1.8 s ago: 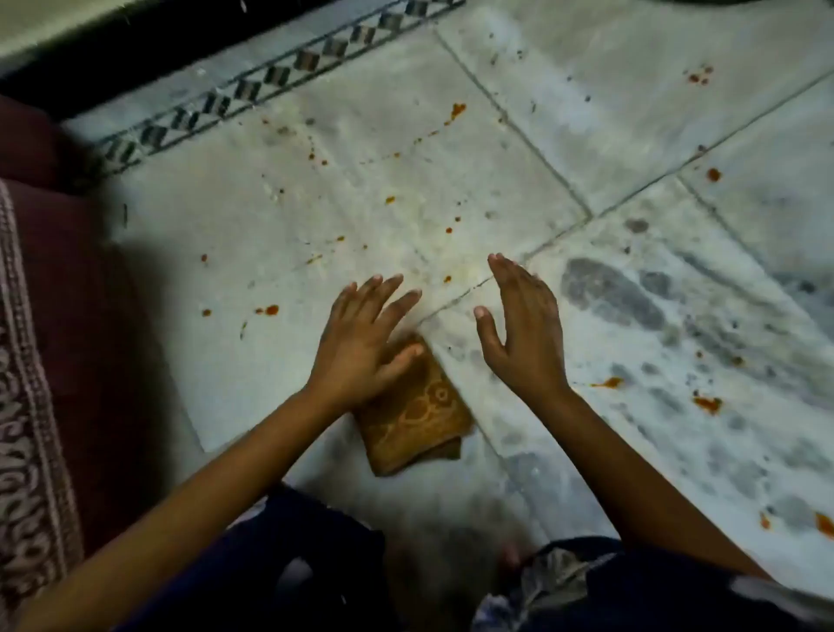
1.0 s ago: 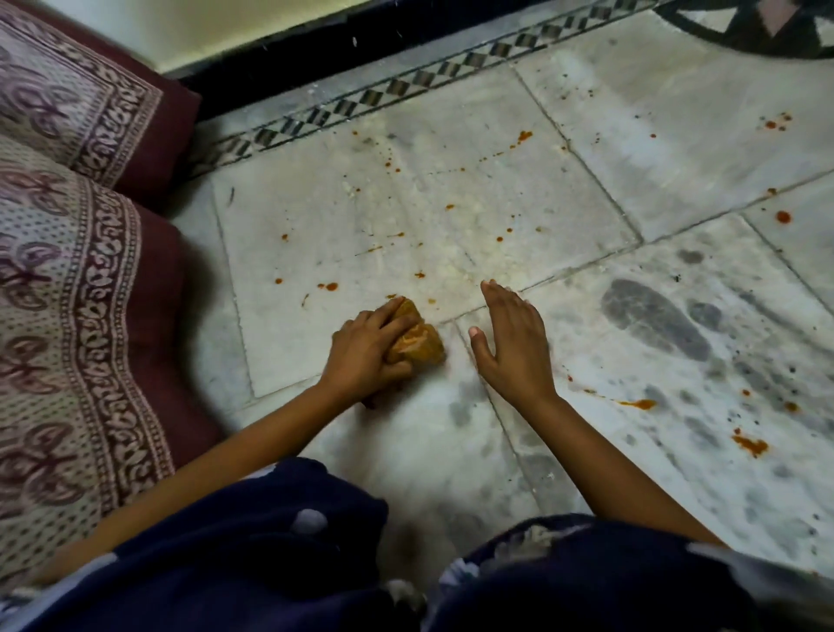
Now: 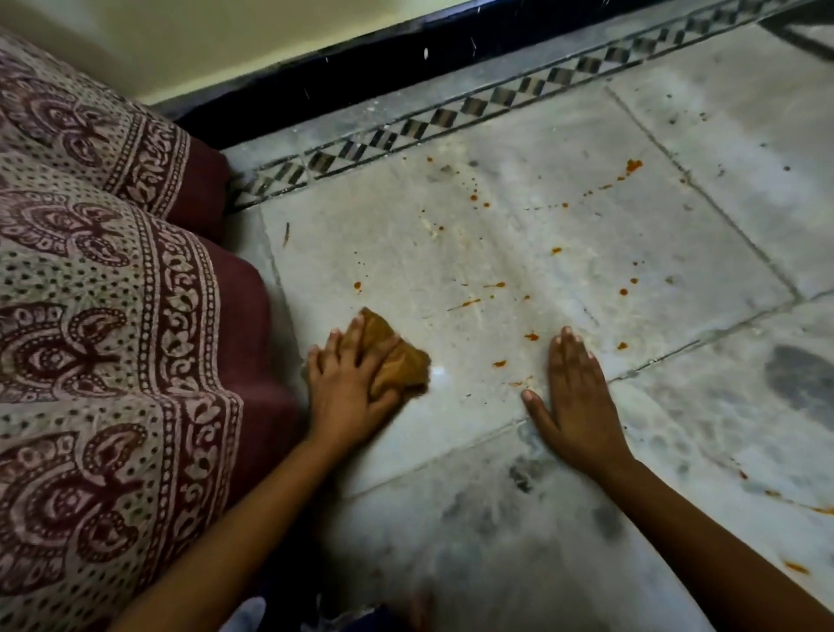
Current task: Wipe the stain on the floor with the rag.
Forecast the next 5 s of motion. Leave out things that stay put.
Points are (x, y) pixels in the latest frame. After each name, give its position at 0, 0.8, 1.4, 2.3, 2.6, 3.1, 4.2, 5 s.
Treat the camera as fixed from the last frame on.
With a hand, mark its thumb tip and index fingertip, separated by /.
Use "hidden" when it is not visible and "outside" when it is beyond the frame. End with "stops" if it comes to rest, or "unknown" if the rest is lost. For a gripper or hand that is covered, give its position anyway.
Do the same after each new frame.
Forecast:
mustard-brown rag: (383, 361) (411, 344) (372, 338) (425, 299) (394, 263) (406, 293) (497, 323) (491, 327)
left hand: (400, 385)/(393, 332) (443, 379)/(444, 328) (383, 371)/(382, 318) (446, 340)/(451, 292) (422, 284)/(405, 245) (435, 311)/(420, 274) (533, 339)/(514, 299) (516, 348)/(495, 307)
right hand: (526, 385)/(558, 338) (525, 383)/(570, 340) (527, 382)/(569, 341) (527, 385)/(569, 339) (528, 387)/(571, 338) (551, 392)/(578, 344) (604, 389)/(650, 356) (605, 389)/(646, 358)

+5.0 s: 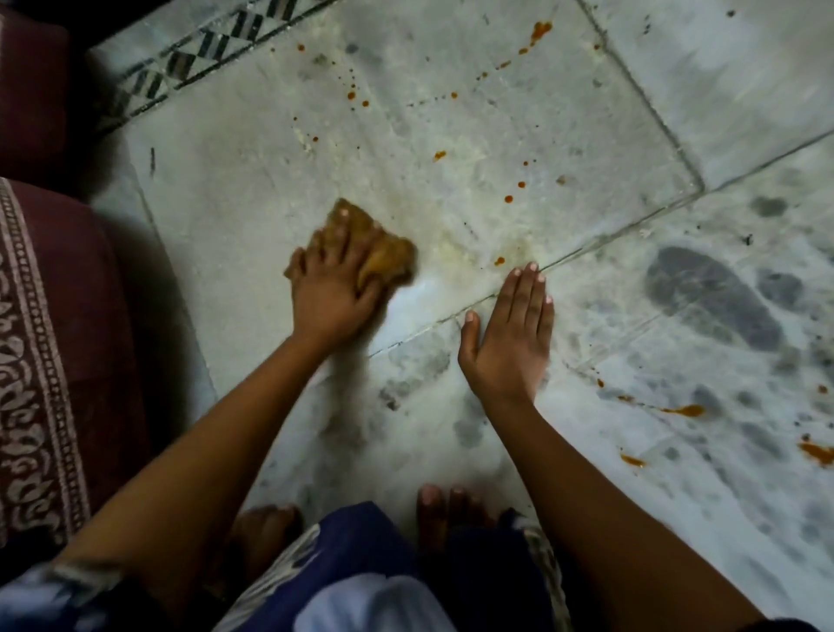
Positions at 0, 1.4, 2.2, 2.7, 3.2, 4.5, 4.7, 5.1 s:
mustard-brown rag: (356, 253) (456, 247) (535, 156) (570, 151) (547, 180) (601, 100) (608, 137) (600, 141)
left hand: (384, 273)/(371, 228) (481, 288)/(484, 234) (562, 196)/(563, 151) (588, 195)/(595, 146) (561, 221)/(575, 177) (626, 141)/(635, 89) (619, 178)/(637, 131) (607, 184)/(623, 144)
right hand: (477, 308)/(525, 272) (561, 269)/(610, 229) (576, 257)/(627, 223) (579, 257)/(635, 225) (579, 256)/(633, 227) (579, 257)/(632, 228) stops

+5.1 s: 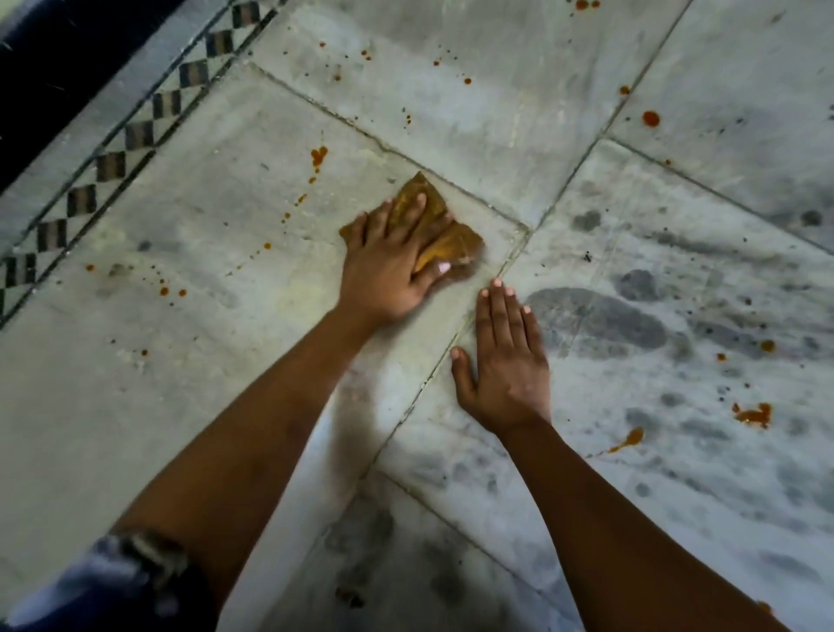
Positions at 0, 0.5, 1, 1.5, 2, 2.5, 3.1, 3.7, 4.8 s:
mustard-brown rag: (420, 228) (319, 267) (239, 272) (201, 306) (194, 334) (118, 315) (151, 262) (146, 258) (201, 213)
left hand: (446, 264)/(442, 218) (347, 295)/(332, 245) (275, 280)/(245, 240) (237, 316)/(205, 275) (220, 348)/(208, 297) (163, 316)/(129, 284) (200, 278)/(175, 235) (198, 279)/(168, 233) (252, 225)/(217, 184)
right hand: (458, 343)/(488, 293) (455, 344)/(487, 290) (358, 321)/(383, 263) (363, 319)/(385, 263) (363, 317)/(398, 260) (289, 322)/(318, 264) (244, 320)/(261, 264) (247, 320)/(262, 266) (339, 248)/(368, 197)

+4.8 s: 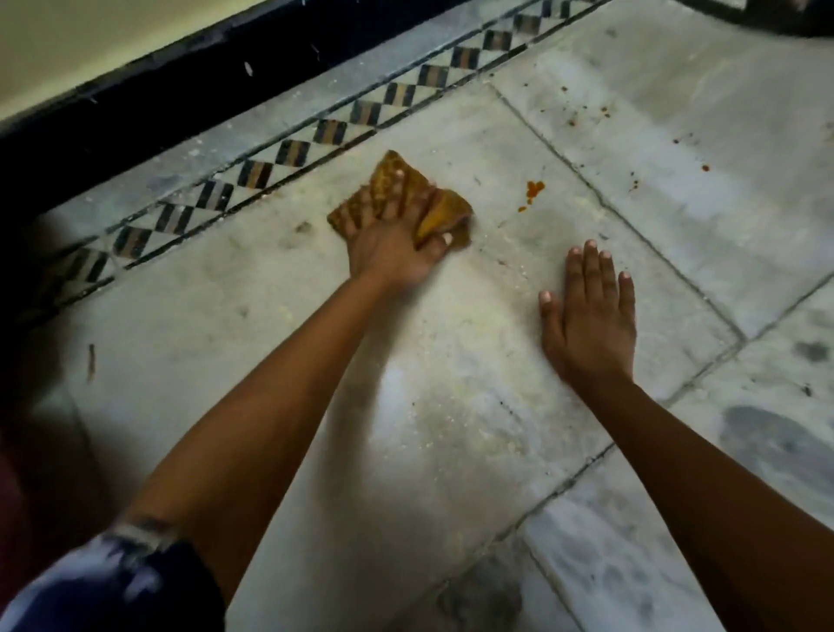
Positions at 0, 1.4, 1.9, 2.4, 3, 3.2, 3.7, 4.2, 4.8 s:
mustard-brown rag: (404, 206) (472, 127) (461, 119) (464, 155) (523, 155) (585, 184) (572, 214) (604, 182) (542, 94)
left hand: (449, 235)/(427, 185) (510, 144)/(494, 102) (497, 131)/(473, 90) (494, 175)/(475, 132) (553, 177)/(536, 133) (615, 221)/(608, 174) (573, 238)/(585, 199) (623, 185)/(618, 130) (549, 87)/(535, 49)
right hand: (547, 290)/(581, 248) (551, 292)/(583, 257) (552, 291)/(584, 258) (574, 284)/(614, 253) (653, 292)/(697, 264) (650, 292)/(693, 265) (668, 292)/(705, 261) (782, 288)/(829, 238) (707, 216)/(754, 178)

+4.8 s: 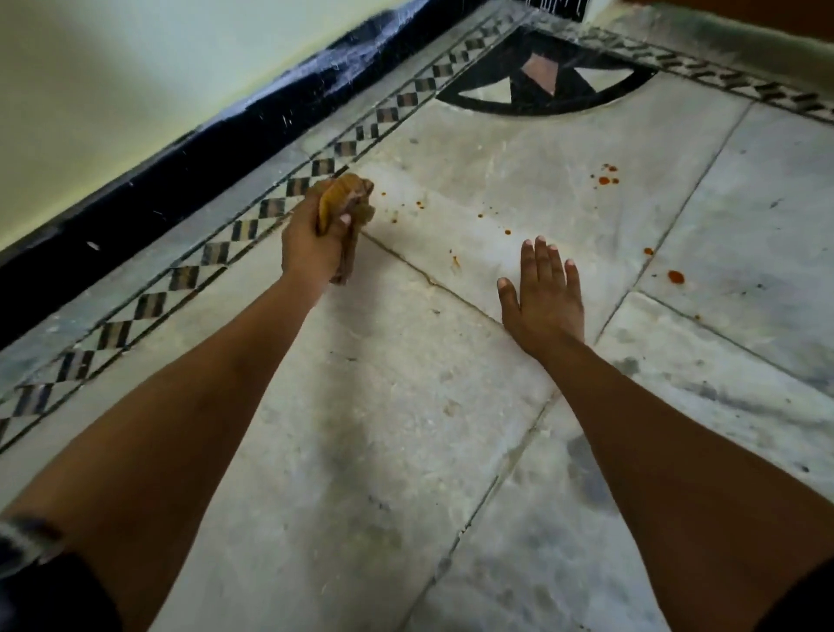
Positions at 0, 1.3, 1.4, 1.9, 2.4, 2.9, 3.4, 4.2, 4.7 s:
mustard-brown rag: (343, 215) (412, 208) (376, 208) (397, 214) (443, 194) (478, 196) (460, 210) (417, 215) (487, 212)
left hand: (342, 211)/(326, 184) (432, 223)/(419, 187) (395, 218)/(375, 182) (413, 232)/(404, 195) (460, 213)/(461, 183) (492, 217)/(496, 186) (475, 230)/(475, 192) (443, 223)/(425, 189) (505, 234)/(493, 195)
right hand: (505, 278)/(533, 239) (504, 250)/(534, 223) (504, 251)/(534, 222) (505, 249)/(535, 221) (505, 252)/(534, 227) (504, 252)/(533, 228) (510, 247)/(537, 219) (576, 281)/(607, 253) (574, 285)/(603, 264)

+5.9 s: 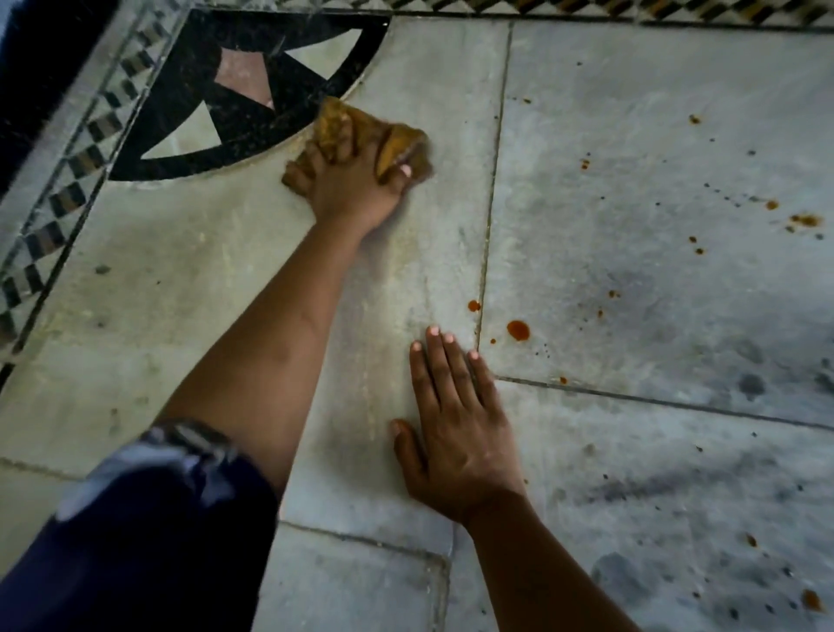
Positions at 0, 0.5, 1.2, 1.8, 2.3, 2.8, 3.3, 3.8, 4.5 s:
mustard-brown rag: (361, 150) (356, 141) (449, 113) (421, 239) (390, 314) (407, 285) (364, 314) (338, 420) (363, 573)
left hand: (411, 168)/(382, 127) (404, 158)/(365, 115) (486, 136)/(473, 92) (446, 276)/(446, 213) (434, 345)/(413, 279) (456, 313)/(418, 247) (413, 354)/(385, 282) (373, 474)/(357, 382) (378, 585)/(373, 510)
right hand: (399, 415)/(423, 345) (399, 417)/(423, 347) (398, 421)/(420, 348) (397, 419)/(419, 343) (489, 441)/(544, 357) (520, 453)/(579, 370) (521, 449)/(578, 366) (519, 450)/(576, 365) (554, 534)/(607, 431)

